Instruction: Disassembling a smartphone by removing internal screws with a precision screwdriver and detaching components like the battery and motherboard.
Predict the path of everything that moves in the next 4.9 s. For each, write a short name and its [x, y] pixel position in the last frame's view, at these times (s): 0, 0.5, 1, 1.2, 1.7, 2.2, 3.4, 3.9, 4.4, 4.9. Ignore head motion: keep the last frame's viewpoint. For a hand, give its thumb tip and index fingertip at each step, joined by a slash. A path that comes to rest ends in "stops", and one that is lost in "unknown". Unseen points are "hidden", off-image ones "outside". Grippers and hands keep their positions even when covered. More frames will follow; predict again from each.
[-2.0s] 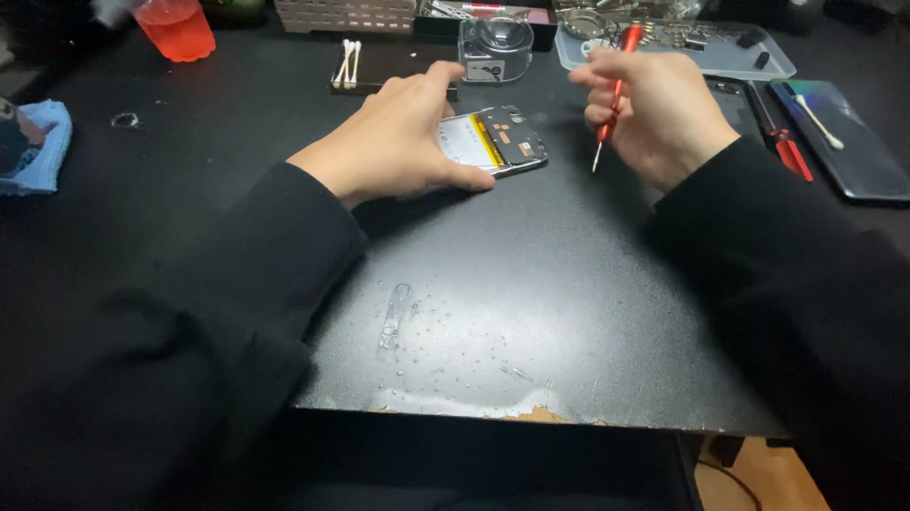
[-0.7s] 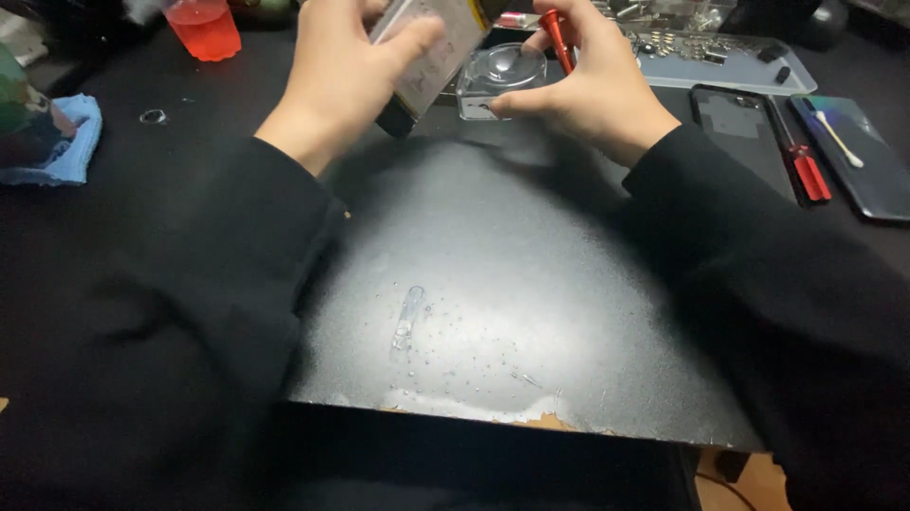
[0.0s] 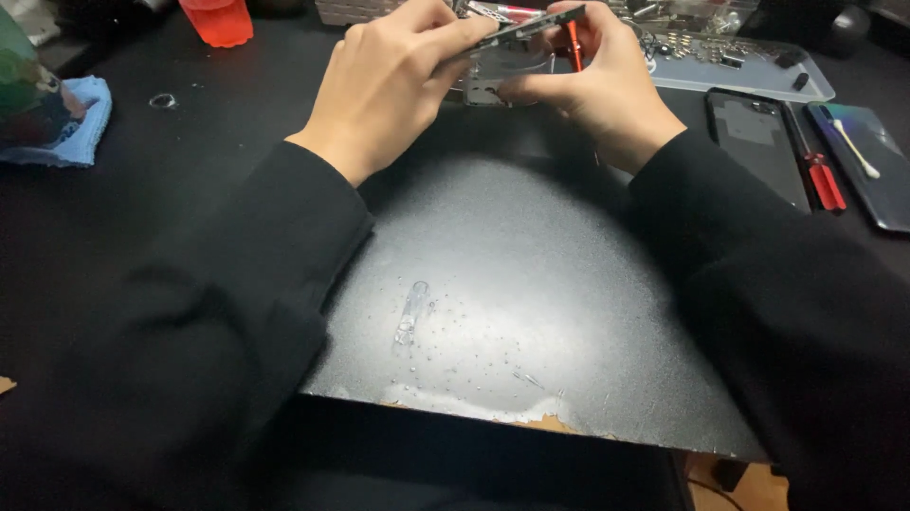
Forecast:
opened smartphone with exposed battery: [491, 38] [498, 50] [448, 47] [429, 46] [477, 152] [489, 148] [497, 139] [500, 138] [498, 139] [495, 151]
red precision screwdriver: [577, 60] [579, 65] [580, 66] [599, 65] [649, 33] [677, 73] [645, 48] [643, 50] [641, 50] [600, 49]
clear plastic camera case: [506, 74] [507, 77] [511, 69] [533, 69] [543, 59] stops
right hand: [500, 96]/[541, 31] [503, 102]/[538, 24] [512, 94]/[554, 20] [526, 86]/[584, 21] [615, 31]/[644, 17] [709, 1]/outside [688, 4]/outside [681, 8]/[713, 15] [681, 8]/outside [580, 44]/[638, 7]

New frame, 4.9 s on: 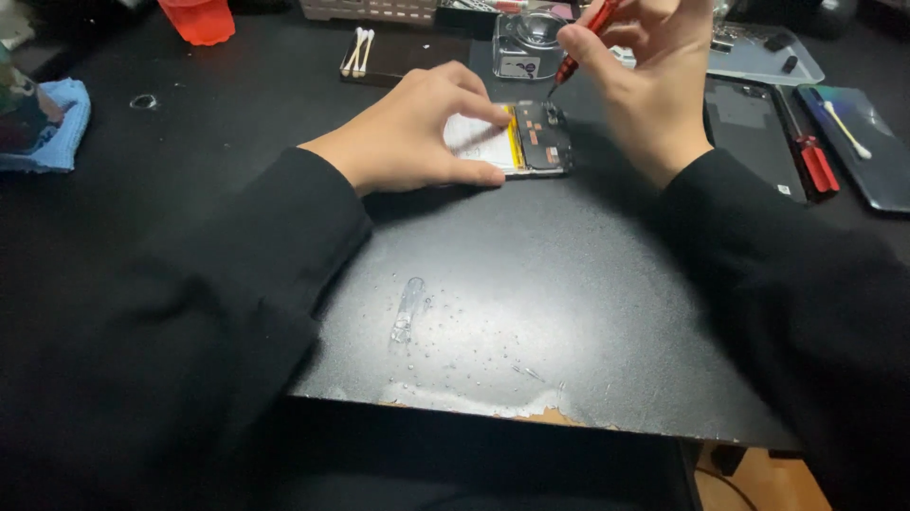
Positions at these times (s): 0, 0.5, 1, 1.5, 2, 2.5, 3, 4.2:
red precision screwdriver: [589, 31] [584, 45] [591, 49] [588, 59] [585, 61] [598, 52] [597, 52] [560, 98]
left hand: [500, 184]/[513, 123] [504, 190]/[514, 139] [506, 188]/[513, 142] [522, 161]/[507, 152] [526, 186]/[501, 150] stops
right hand: [568, 27]/outside [586, 31]/[601, 9] [592, 37]/[601, 12] [577, 36]/[597, 28] [585, 31]/[598, 30] [589, 43]/[596, 39] [594, 43]/[614, 24] [544, 115]/[574, 128]

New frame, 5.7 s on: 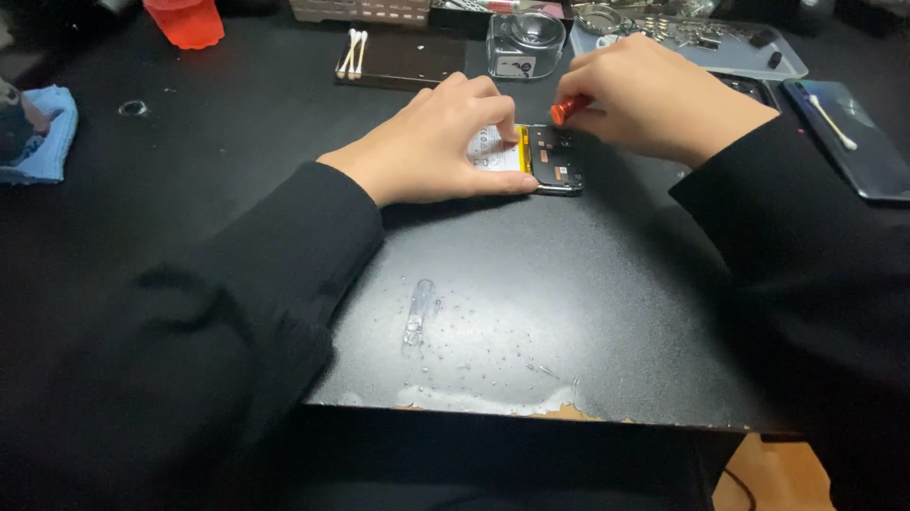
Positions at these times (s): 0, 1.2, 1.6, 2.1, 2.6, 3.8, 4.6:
opened smartphone with exposed battery: [498, 156] [498, 156] [496, 158] [498, 156] [493, 146] stops
red precision screwdriver: [569, 109] [560, 133] [573, 29] outside [643, 72] [644, 62] [623, 77]
left hand: [532, 190]/[506, 151] [532, 190]/[503, 151] [533, 190]/[508, 152] [536, 187]/[507, 151] [529, 171]/[534, 131] [534, 182]/[544, 136] [533, 182]/[543, 138]
right hand: [569, 118]/[574, 118] [565, 123]/[583, 114] [578, 43]/[581, 37] outside [686, 28]/[689, 26] [653, 48]/[697, 32] [638, 43]/[673, 41]

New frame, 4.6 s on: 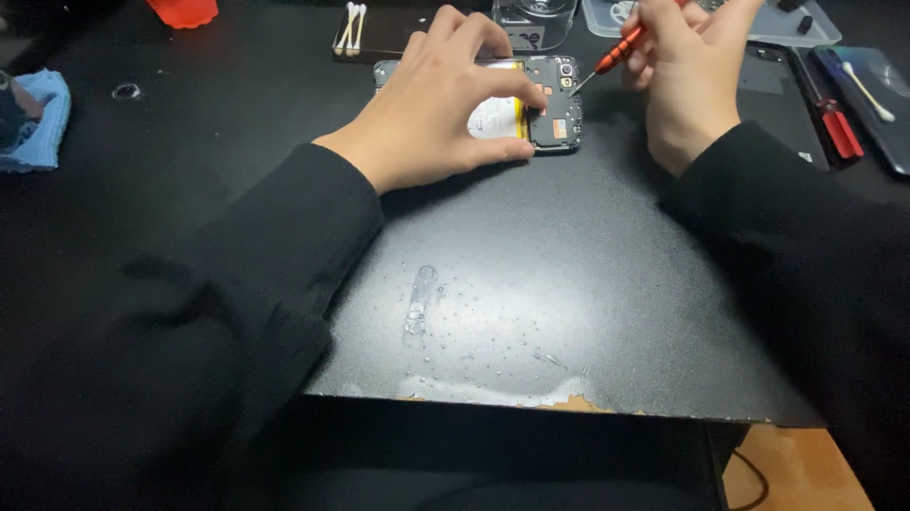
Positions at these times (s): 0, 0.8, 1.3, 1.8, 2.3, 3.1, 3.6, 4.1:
red precision screwdriver: [631, 40] [632, 40] [623, 47] [593, 50] [596, 34] [614, 19] [619, 5] [634, 13]
left hand: [532, 155]/[543, 107] [531, 156]/[542, 109] [531, 154]/[541, 109] [528, 151]/[535, 113] [530, 149]/[534, 117] [533, 147]/[535, 117] [535, 145]/[534, 119] [538, 167]/[542, 132]
right hand: [647, 0]/outside outside outside [588, 8]/[613, 3] [595, 12]/outside [608, 7]/outside [611, 15]/outside [606, 40]/outside

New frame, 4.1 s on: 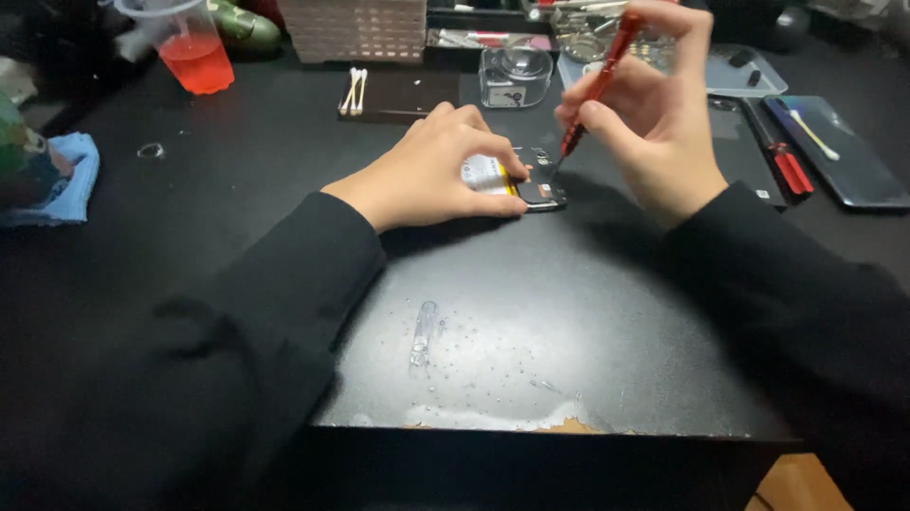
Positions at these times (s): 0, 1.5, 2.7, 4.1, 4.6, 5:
opened smartphone with exposed battery: [483, 176] [494, 204] stops
red precision screwdriver: [594, 91] [619, 110] [619, 119] [614, 122] [612, 117] [627, 116]
left hand: [523, 214]/[525, 183] [531, 242]/[535, 198] stops
right hand: [574, 111]/[621, 27] [583, 133]/[662, 37] [589, 131]/[655, 63] [599, 127]/[652, 65] [586, 133]/[650, 51] [638, 95]/[684, 47]

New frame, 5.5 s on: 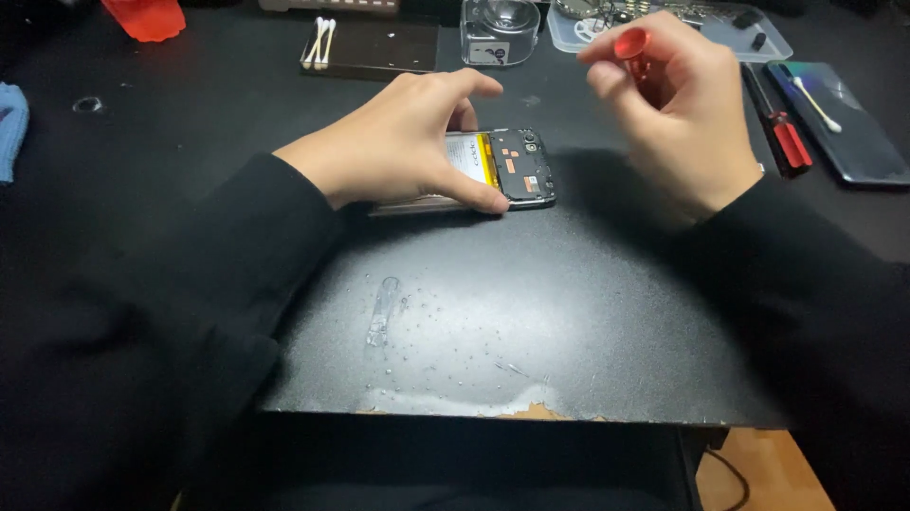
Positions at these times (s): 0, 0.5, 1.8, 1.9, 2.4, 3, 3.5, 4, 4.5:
opened smartphone with exposed battery: [465, 169] [471, 154] stops
red precision screwdriver: [638, 68] [629, 88] [610, 84] [608, 82] [605, 83] [615, 81] [611, 85] [602, 92] [610, 83]
left hand: [503, 211]/[503, 94] [510, 196]/[507, 136] [509, 197]/[508, 139] [511, 196]/[507, 139] [510, 198]/[508, 141] [508, 197]/[508, 140] [510, 195]/[504, 114] [533, 199]/[508, 129] [532, 196]/[510, 128]
right hand: [608, 56]/[590, 53] [644, 14]/[675, 23] [595, 62]/[649, 17] [604, 55]/[637, 17] [600, 72]/outside [583, 75]/outside [591, 70]/[656, 26] [596, 60]/[617, 55] [607, 60]/[619, 49]

